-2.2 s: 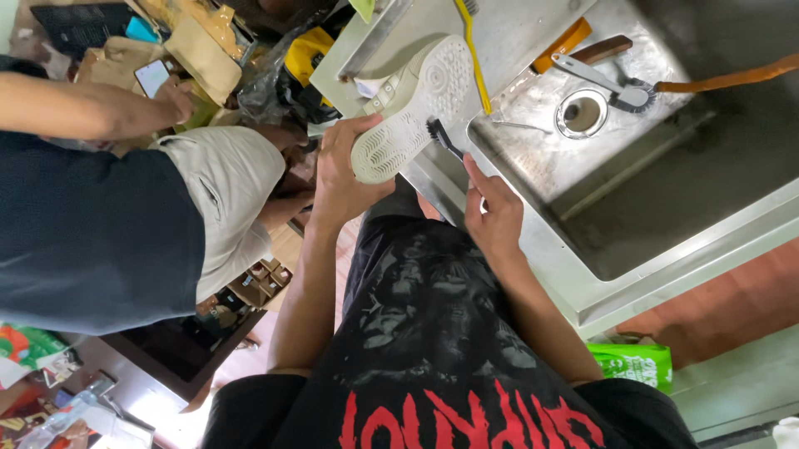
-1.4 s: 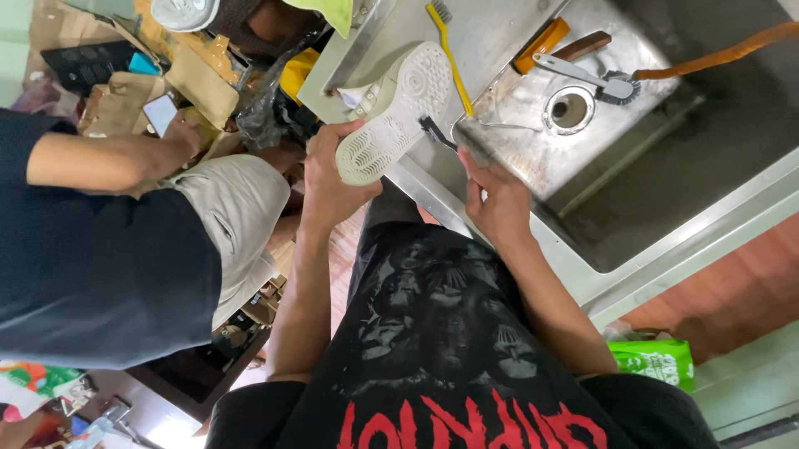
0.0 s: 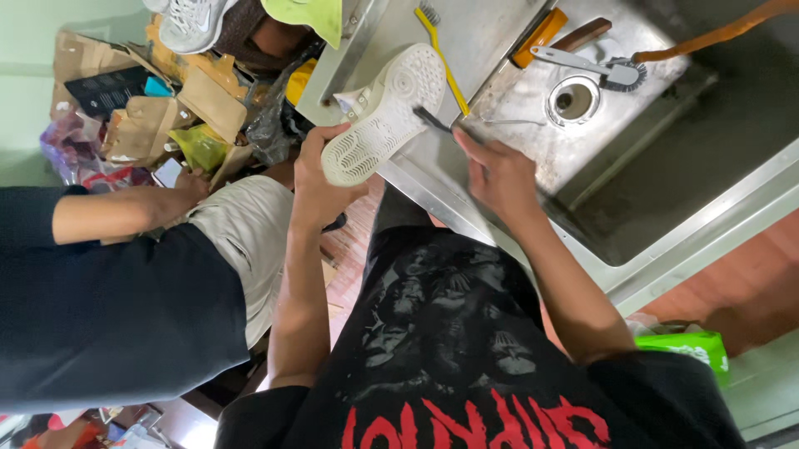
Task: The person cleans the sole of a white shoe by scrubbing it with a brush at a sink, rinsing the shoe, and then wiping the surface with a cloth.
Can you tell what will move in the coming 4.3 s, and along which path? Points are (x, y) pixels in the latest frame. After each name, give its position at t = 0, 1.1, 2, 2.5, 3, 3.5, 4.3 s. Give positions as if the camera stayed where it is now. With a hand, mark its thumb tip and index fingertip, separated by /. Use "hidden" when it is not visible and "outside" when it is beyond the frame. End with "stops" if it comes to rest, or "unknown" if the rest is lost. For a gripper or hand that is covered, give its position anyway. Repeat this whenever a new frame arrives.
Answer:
white shoe: (385, 115) (387, 111) (390, 114) (389, 111) (388, 103) (390, 105) (390, 97)
black brush: (452, 131) (447, 98) (453, 108) (443, 86) (457, 81) (467, 103) (466, 80)
left hand: (362, 181)/(343, 127) (364, 188)/(344, 127) (368, 189)/(347, 128) (363, 183)/(346, 121) (360, 177)/(346, 113) stops
right hand: (474, 156)/(452, 137) (458, 134)/(445, 105) (468, 135)/(452, 111) (463, 118)/(446, 89) (464, 110)/(450, 81) (477, 124)/(463, 99) (482, 111)/(465, 80)

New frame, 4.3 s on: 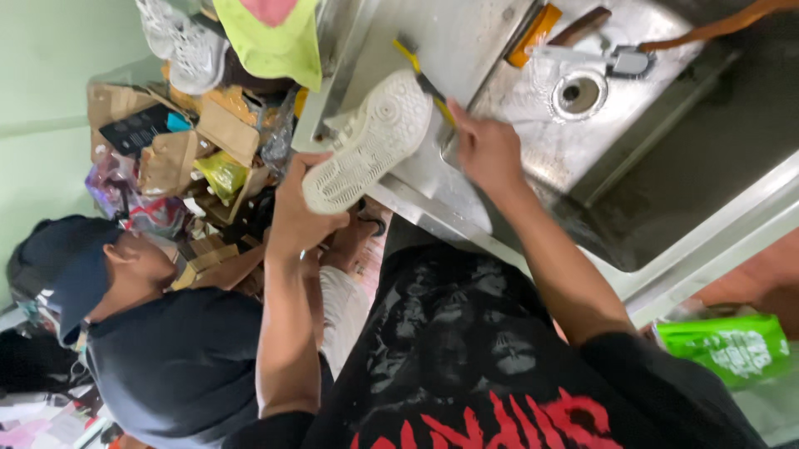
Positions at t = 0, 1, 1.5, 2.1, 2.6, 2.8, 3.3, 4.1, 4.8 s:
black brush: (449, 107) (458, 135) (443, 104) (434, 103) (442, 108) (438, 110) (432, 125) (412, 124) (423, 135)
left hand: (344, 214)/(325, 160) (351, 217)/(329, 157) (354, 221)/(333, 157) (350, 217)/(332, 150) (353, 217)/(334, 150) (348, 216)/(332, 150) (356, 220)/(334, 154) (353, 215)/(337, 150) (359, 214)/(340, 151)
right hand: (470, 135)/(449, 107) (472, 156)/(454, 131) (457, 122)/(440, 102) (454, 126)/(430, 106) (461, 130)/(439, 110) (460, 132)/(437, 113) (457, 149)/(435, 129) (443, 144)/(415, 126) (452, 163)/(427, 140)

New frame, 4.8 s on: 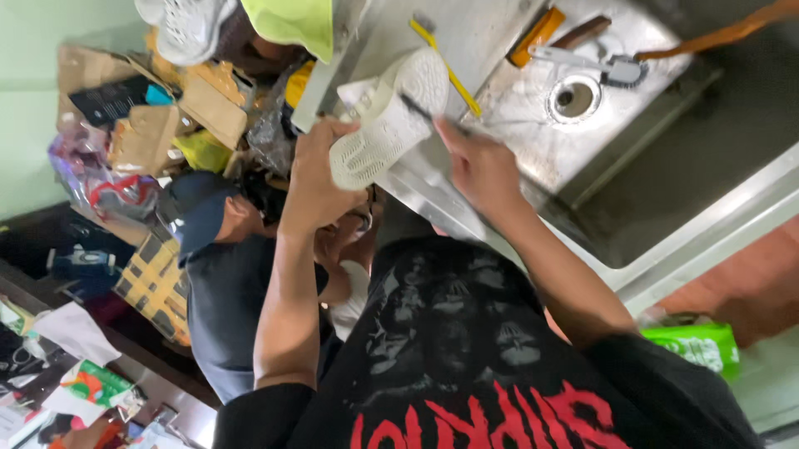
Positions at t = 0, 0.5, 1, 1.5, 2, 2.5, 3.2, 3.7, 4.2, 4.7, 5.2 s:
white shoe: (390, 118) (384, 123) (353, 118) (347, 103) (371, 113) (389, 118) (406, 114) (404, 107) (406, 113) (408, 111) (411, 116)
black brush: (434, 121) (497, 163) outside outside (454, 150) (456, 130) (456, 108) (456, 94) (453, 91) (449, 88) (454, 95)
left hand: (366, 195)/(353, 128) (363, 195)/(347, 125) (349, 177)/(336, 107) (352, 160)/(344, 87) (332, 139)/(371, 85) (337, 136)/(386, 92) (342, 120)/(403, 81) (339, 115)/(398, 73) (342, 115)/(403, 75) (347, 122)/(399, 78) (351, 123)/(408, 81)
right hand: (460, 152)/(438, 126) (505, 182)/(500, 158) outside outside (456, 147)/(460, 148) (447, 136)/(457, 130) (437, 118)/(443, 121) (425, 110)/(425, 104) (427, 95)/(436, 95) (428, 110)/(426, 101) (429, 108)/(438, 108)

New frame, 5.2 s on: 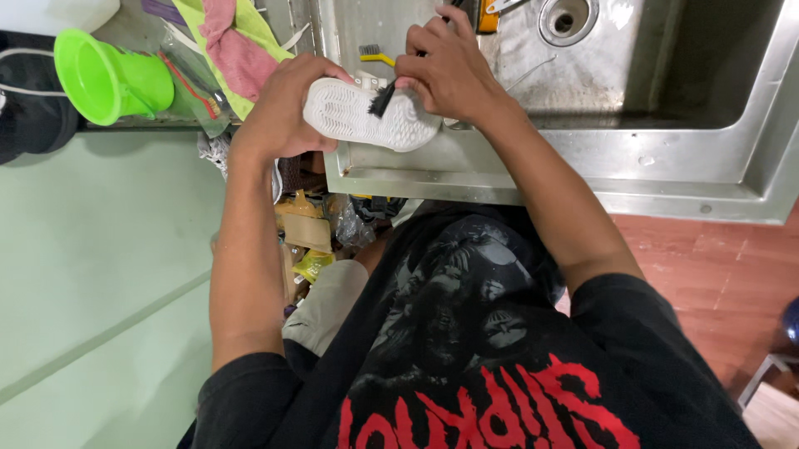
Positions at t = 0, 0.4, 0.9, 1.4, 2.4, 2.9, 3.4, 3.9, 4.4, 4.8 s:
white shoe: (372, 112) (372, 113) (372, 113) (376, 116) (385, 114) (384, 116) (382, 121) (381, 125) (379, 132) (390, 124)
black brush: (401, 75) (399, 78) (397, 73) (393, 68) (389, 60) (393, 65) (383, 73) (380, 77) (384, 78) (386, 63)
left hand: (333, 149)/(348, 87) (338, 150)/(354, 85) (339, 152)/(355, 86) (343, 155)/(353, 91) (352, 156)/(359, 87) (351, 156)/(356, 88) (354, 161)/(356, 89) (361, 159)/(355, 95) stops
right hand: (387, 98)/(397, 95) (378, 109)/(387, 107) (379, 115)/(386, 106) (378, 107)/(378, 103) (393, 90)/(385, 82) (394, 82)/(390, 87) (372, 92)/(382, 87) (370, 89)/(376, 91) (381, 102)/(374, 100) (378, 75)/(395, 70)

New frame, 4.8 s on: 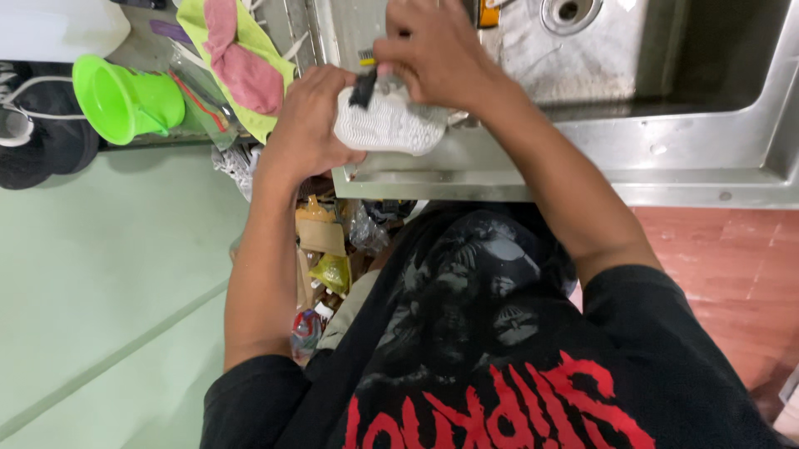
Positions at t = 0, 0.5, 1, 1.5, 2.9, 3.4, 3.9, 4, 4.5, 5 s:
white shoe: (390, 121) (388, 121) (376, 125) (363, 125) (366, 124) (372, 131) (370, 140) (369, 141) (364, 134) (373, 137)
black brush: (381, 60) (392, 71) (395, 79) (386, 90) (395, 91) (405, 85) (410, 85) (405, 93) (403, 103) (407, 86)
left hand: (362, 158)/(359, 88) (358, 155)/(365, 83) (365, 161)/(367, 88) (349, 150)/(361, 88) (354, 162)/(367, 96) (361, 162)/(356, 102) (353, 169)/(352, 112) (352, 168)/(353, 113) (350, 168)/(347, 105) (354, 166)/(353, 104)
right hand: (374, 73)/(390, 66) (379, 96)/(390, 95) (380, 115)/(379, 110) (370, 119)/(378, 123) (376, 125)/(390, 125) (392, 122)/(389, 128) (387, 130)/(388, 132) (391, 127)/(387, 130) (375, 141)/(387, 135) (375, 129)/(382, 129)

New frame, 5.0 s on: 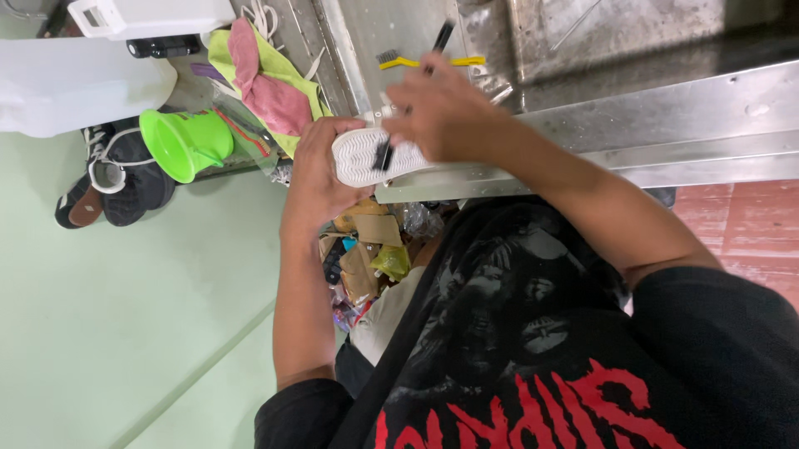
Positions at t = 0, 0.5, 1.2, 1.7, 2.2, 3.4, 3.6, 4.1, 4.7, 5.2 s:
white shoe: (387, 152) (393, 150) (394, 146) (393, 147) (395, 148) (400, 148) (402, 142) (408, 152) (395, 151) (403, 150)
black brush: (413, 97) (422, 82) (435, 74) (442, 86) (437, 72) (413, 81) (409, 75) (397, 82) (391, 94) (394, 73)
left hand: (374, 183)/(362, 125) (381, 184)/(365, 125) (372, 184)/(363, 126) (369, 182)/(361, 122) (370, 184)/(362, 126) (374, 187)/(370, 126) (381, 183)/(369, 124) (378, 185)/(370, 124) (381, 165)/(328, 82) (409, 174)/(326, 76)
right hand: (387, 145)/(395, 144) (404, 126)/(407, 134) (415, 120)/(424, 123) (427, 130)/(427, 133) (420, 119)/(424, 119) (394, 126)/(407, 124) (389, 120)/(401, 121) (381, 119)/(394, 113) (378, 139)/(387, 140) (371, 125)/(346, 142)

